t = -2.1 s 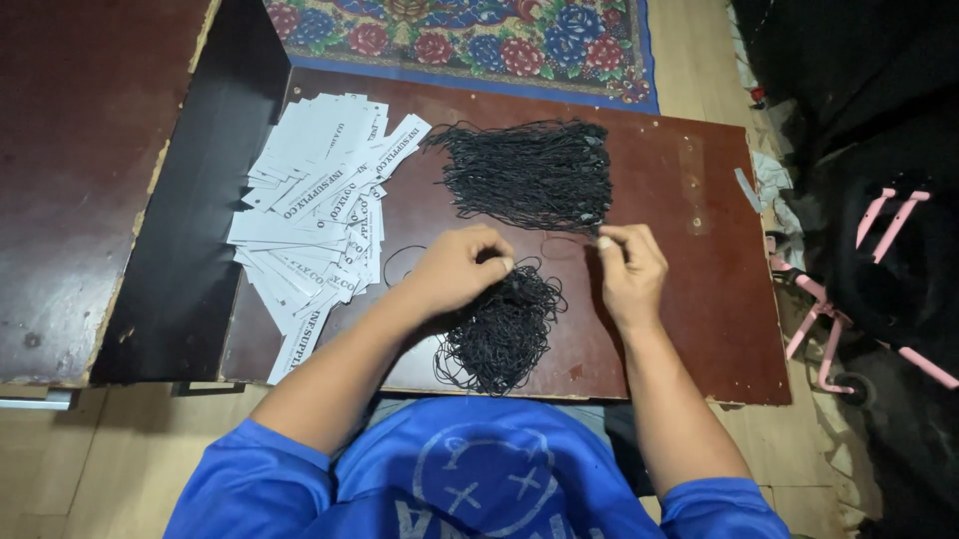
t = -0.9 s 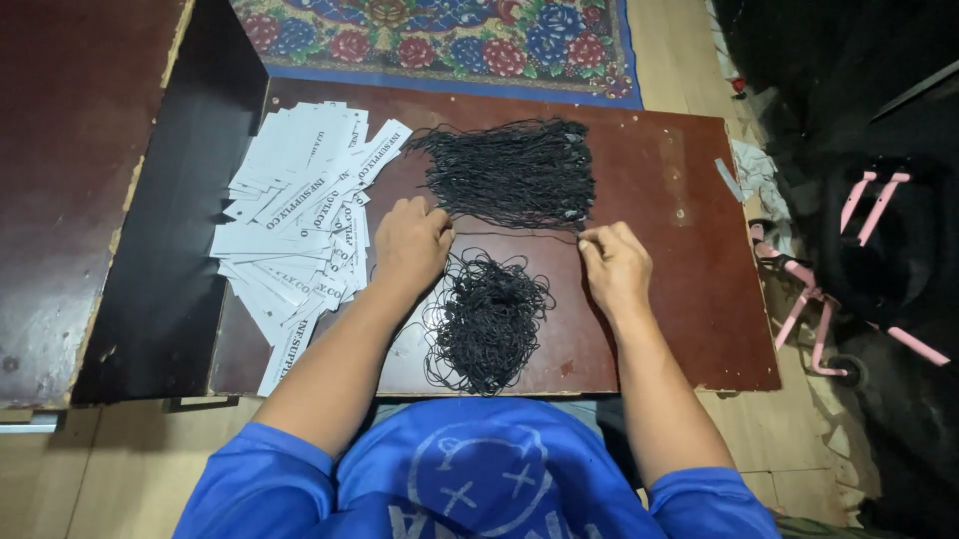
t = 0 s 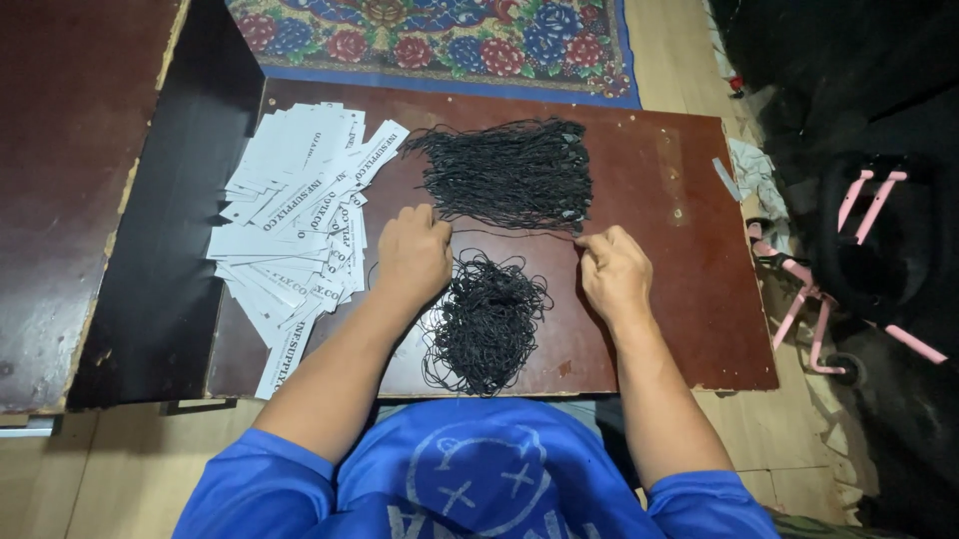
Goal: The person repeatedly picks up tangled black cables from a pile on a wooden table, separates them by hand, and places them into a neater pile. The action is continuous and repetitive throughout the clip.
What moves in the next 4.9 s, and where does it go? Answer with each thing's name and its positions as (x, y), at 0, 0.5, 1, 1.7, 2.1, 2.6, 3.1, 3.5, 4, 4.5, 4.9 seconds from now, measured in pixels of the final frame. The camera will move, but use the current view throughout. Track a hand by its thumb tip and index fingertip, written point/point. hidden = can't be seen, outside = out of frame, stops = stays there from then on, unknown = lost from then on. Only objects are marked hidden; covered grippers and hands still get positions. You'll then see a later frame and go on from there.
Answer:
left hand: (439, 240)/(441, 241) (440, 237)/(442, 237) (471, 262)/(476, 258) (472, 272)/(491, 266) (519, 320)/(501, 278) (484, 281)/(495, 282) (512, 307)/(514, 263) (500, 290)/(502, 274) (500, 288)/(505, 279) (497, 282)/(493, 277) (494, 284)/(496, 276)
right hand: (591, 251)/(578, 248) (589, 250)/(580, 243) (584, 248)/(577, 238) (536, 284)/(532, 273) (525, 278)/(526, 275) (527, 279)/(540, 283) (536, 276)/(540, 275) (543, 275)/(532, 273) (551, 275)/(541, 271) (564, 256)/(557, 242) (514, 292)/(531, 295)

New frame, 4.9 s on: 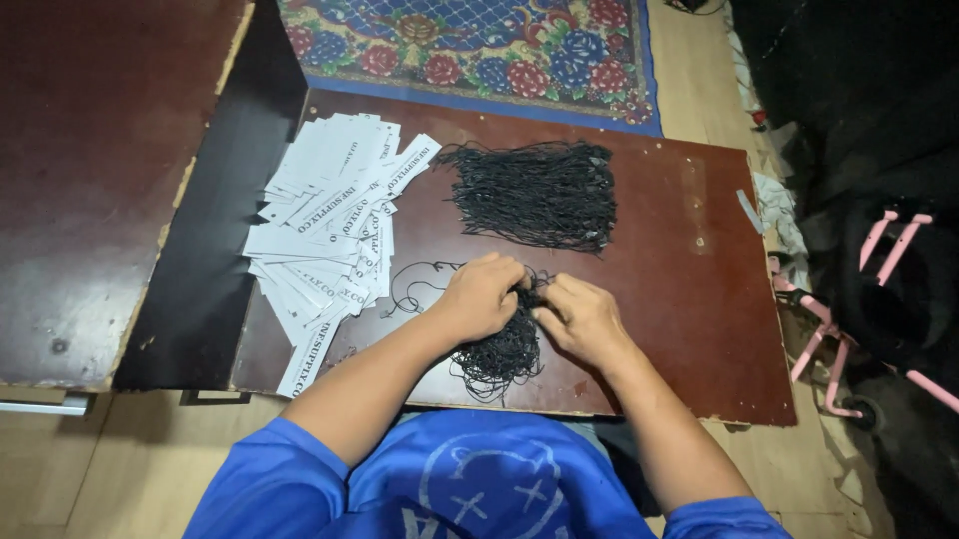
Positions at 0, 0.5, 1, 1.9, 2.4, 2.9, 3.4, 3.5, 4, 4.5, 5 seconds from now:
thin black cord: hidden hidden hidden (541, 290) (541, 292) (570, 295) (548, 252) (549, 265) (528, 255) stops
left hand: (513, 297)/(516, 290) (508, 295)/(510, 296) (550, 312)/(555, 267) (534, 287)/(533, 296) (531, 287)/(534, 294) (556, 325)/(541, 324) (496, 249)/(493, 257) (506, 267)/(501, 273) (485, 246)/(480, 253) (468, 249)/(459, 246) (479, 249)/(474, 253)
right hand: (533, 307)/(549, 311) (563, 284)/(559, 280) (543, 298)/(538, 296) (548, 296)/(546, 287) (552, 290)/(551, 291) (605, 269)/(602, 277) (615, 259)/(612, 265) (600, 264)/(600, 266) (582, 271)/(581, 278) (600, 268)/(604, 271) (599, 267)/(603, 265)

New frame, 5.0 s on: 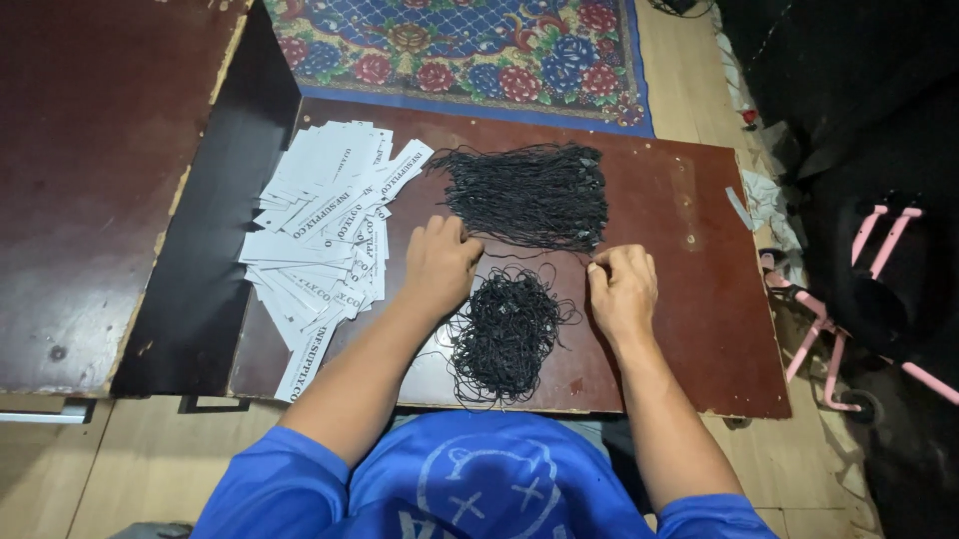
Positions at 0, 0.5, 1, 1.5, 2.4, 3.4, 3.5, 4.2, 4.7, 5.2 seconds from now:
left hand: (475, 251)/(470, 256) (470, 252)/(462, 259) (477, 261)/(473, 266) (474, 256)/(472, 259) (514, 301)/(506, 295) (501, 268)/(510, 257) (509, 274)/(514, 253) (514, 307)/(516, 304) (541, 309)/(542, 271) (538, 311)/(543, 285)
right hand: (594, 267)/(598, 265) (595, 269)/(599, 267) (601, 277)/(593, 279) (601, 275)/(593, 267) (581, 274)/(573, 268) (541, 295)/(547, 297) (546, 293)/(550, 293) (569, 278)/(562, 275) (550, 294)/(544, 286) (539, 300)/(542, 301)

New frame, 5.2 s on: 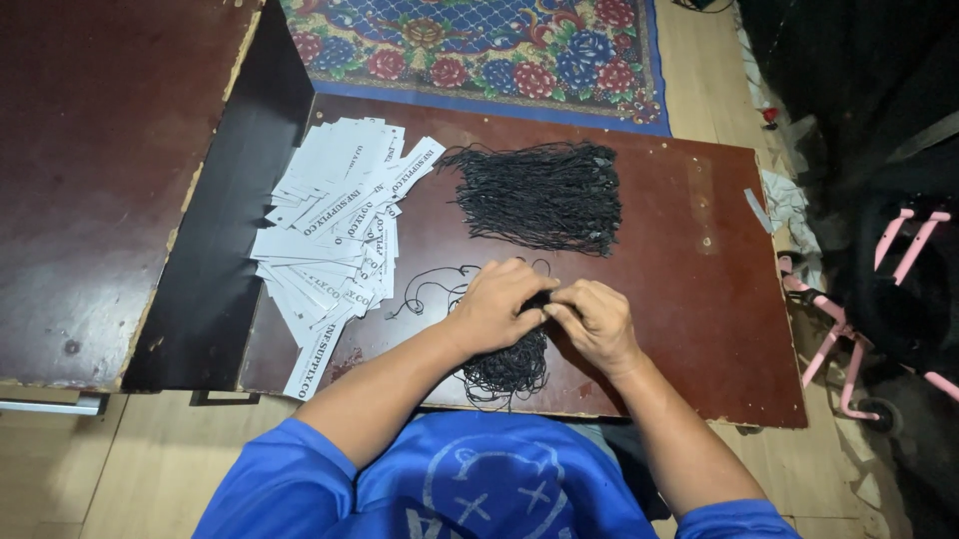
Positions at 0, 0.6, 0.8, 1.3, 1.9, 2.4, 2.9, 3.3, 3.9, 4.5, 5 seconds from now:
thin black cord: hidden hidden hidden hidden (545, 292) (544, 297) (548, 296) (552, 271) (539, 247) (536, 261) (539, 262)
left hand: (548, 313)/(554, 287) (542, 307)/(553, 283) (543, 307)/(552, 281) (551, 306)/(548, 297) (542, 293)/(536, 296) (545, 307)/(537, 315) (558, 339)/(546, 325) (524, 269)/(526, 282) (473, 227)/(475, 234) (470, 250)/(464, 249) (468, 253)/(469, 258)
right hand: (549, 302)/(552, 303) (552, 300)/(545, 296) (550, 299)/(537, 292) (561, 294)/(555, 295) (548, 303)/(550, 293) (541, 313)/(542, 296) (550, 306)/(552, 299) (586, 271)/(580, 273) (608, 259)/(602, 256) (605, 273)/(607, 263) (616, 283)/(604, 280)

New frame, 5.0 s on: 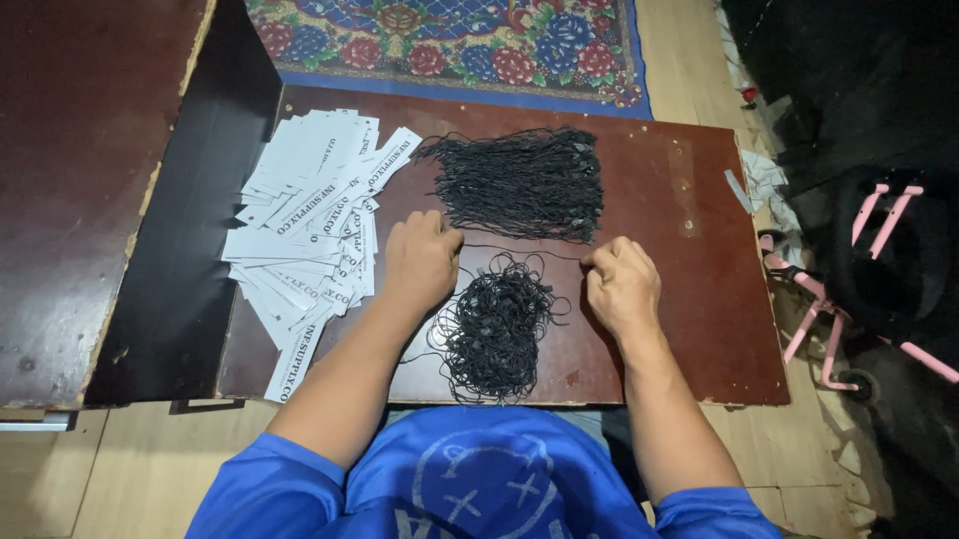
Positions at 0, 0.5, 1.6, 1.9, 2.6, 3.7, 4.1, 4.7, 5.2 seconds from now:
thin black cord: hidden hidden hidden (551, 287) (564, 259) (543, 251) (558, 257) (525, 250) (526, 248)
left hand: (450, 245)/(451, 250) (449, 241)/(449, 247) (488, 252)/(495, 236) (545, 315)/(544, 309) (501, 290)/(502, 283) (502, 261)/(504, 225) (513, 260)/(519, 264) (458, 244)/(447, 244) (449, 240)/(446, 240)
right hand: (600, 269)/(588, 267) (597, 263)/(585, 257) (552, 279)/(558, 282) (564, 268)/(568, 273) (644, 239)/(641, 247) (601, 253)/(599, 263) (614, 247)/(614, 256) (593, 260)/(598, 263) (616, 262)/(608, 259)

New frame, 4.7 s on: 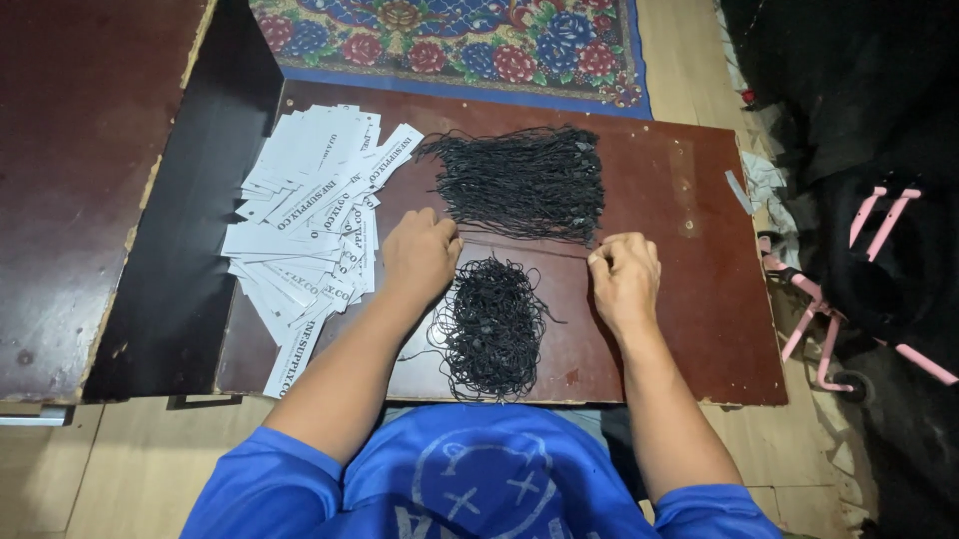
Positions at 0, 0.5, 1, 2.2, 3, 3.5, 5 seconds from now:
left hand: (459, 242)/(448, 242) (450, 237)/(447, 237) (458, 250)/(456, 251) (472, 254)/(472, 250) (499, 289)/(490, 281) (486, 258)/(494, 250) (501, 294)/(502, 289)
right hand: (594, 259)/(598, 262) (617, 261)/(608, 258) (606, 266)/(594, 271) (552, 274)/(561, 256) (569, 260)/(569, 255) (536, 299)/(545, 298) (557, 276)/(561, 276)

